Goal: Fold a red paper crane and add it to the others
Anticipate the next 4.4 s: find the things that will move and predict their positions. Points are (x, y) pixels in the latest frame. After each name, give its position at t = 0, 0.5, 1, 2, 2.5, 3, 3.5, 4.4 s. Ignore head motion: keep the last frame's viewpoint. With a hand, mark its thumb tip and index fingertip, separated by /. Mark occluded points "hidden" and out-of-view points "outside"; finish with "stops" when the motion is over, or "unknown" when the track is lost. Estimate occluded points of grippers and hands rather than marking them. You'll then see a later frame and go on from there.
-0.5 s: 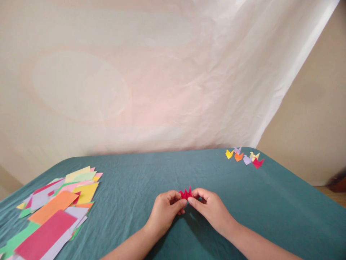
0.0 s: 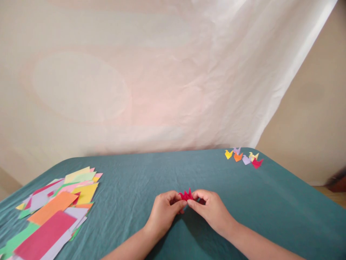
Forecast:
red paper crane: (187, 196) (186, 197) (183, 205) (188, 224) (188, 223) stops
left hand: (185, 202)/(184, 207) (181, 206)/(183, 190) (182, 209)/(184, 203) (182, 225)/(187, 227) (183, 225)/(187, 225) stops
right hand: (189, 201)/(191, 207) (192, 197)/(190, 199) (192, 206)/(189, 208) (192, 226)/(191, 229) (188, 241)/(185, 220) (189, 228)/(187, 221) (192, 224)/(192, 224) (189, 228)/(188, 220)

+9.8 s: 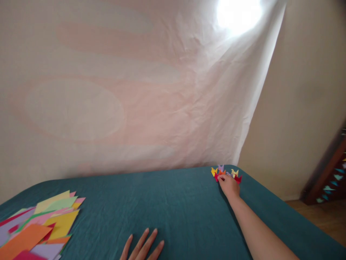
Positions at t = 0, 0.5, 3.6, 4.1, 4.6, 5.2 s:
light green paper square: (63, 204) (63, 204) (63, 204) (59, 204) (53, 203) (165, 225)
right hand: (220, 178)/(221, 176) (224, 169)/(223, 168) (200, 238)/(193, 224) (201, 235)/(192, 221) stops

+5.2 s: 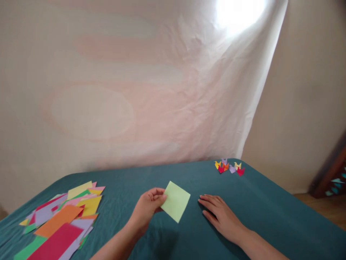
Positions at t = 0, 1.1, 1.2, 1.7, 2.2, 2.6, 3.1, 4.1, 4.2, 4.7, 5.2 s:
light green paper square: (175, 201) (180, 222) (180, 221) (180, 220) (181, 221) (180, 224) (180, 224) (181, 227) (181, 227) (181, 224) (183, 216)
left hand: (169, 196)/(168, 195) (179, 250)/(181, 219) (181, 246)/(181, 219) (173, 227)/(180, 223) unknown
right hand: (206, 212)/(199, 202) (195, 221)/(186, 214) (194, 221)/(186, 215) (191, 226)/(185, 220) (193, 224)/(193, 232) (190, 226)/(193, 232) (192, 223)/(194, 227) (195, 240)/(189, 235) (195, 240)/(190, 236) (193, 236)/(191, 230) (187, 221)/(186, 217)

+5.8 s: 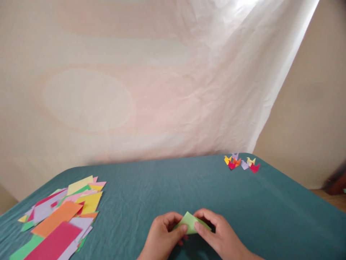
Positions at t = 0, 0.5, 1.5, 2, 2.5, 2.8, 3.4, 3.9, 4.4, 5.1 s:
light green paper square: (189, 223) (192, 228) (190, 239) (190, 240) (190, 240) (190, 240) (189, 245) (189, 246) (188, 255) (183, 235)
left hand: (190, 228)/(189, 229) (191, 228)/(191, 234) (191, 227)/(191, 234) (191, 228)/(190, 236) (191, 228)/(191, 237) (191, 227)/(190, 235) (191, 229)/(190, 236) (189, 230)/(189, 238) (188, 238)/(190, 245) (178, 222)/(183, 226)
right hand: (196, 224)/(195, 229) (196, 225)/(199, 233) (195, 229)/(199, 237) (194, 231)/(199, 239) (194, 232)/(199, 239) (194, 231)/(199, 239) (194, 233)/(198, 241) (194, 234)/(198, 243) (194, 241)/(197, 246) (199, 241)/(192, 246)

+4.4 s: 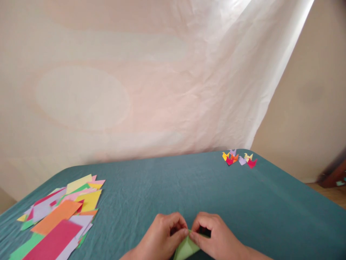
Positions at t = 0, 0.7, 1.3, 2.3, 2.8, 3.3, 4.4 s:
light green paper square: (187, 247) (181, 229) (180, 230) (179, 233) (181, 228) (183, 228) (184, 226)
left hand: (186, 232)/(188, 238) (177, 216)/(181, 221) (174, 217)/(179, 221) (180, 224)/(188, 226) (180, 235)/(186, 232) unknown
right hand: (193, 234)/(195, 239) (197, 234)/(191, 238) (195, 242)/(185, 238) (195, 245)/(185, 237) (195, 245)/(188, 236) (193, 248)/(185, 238) (199, 223)/(197, 224)

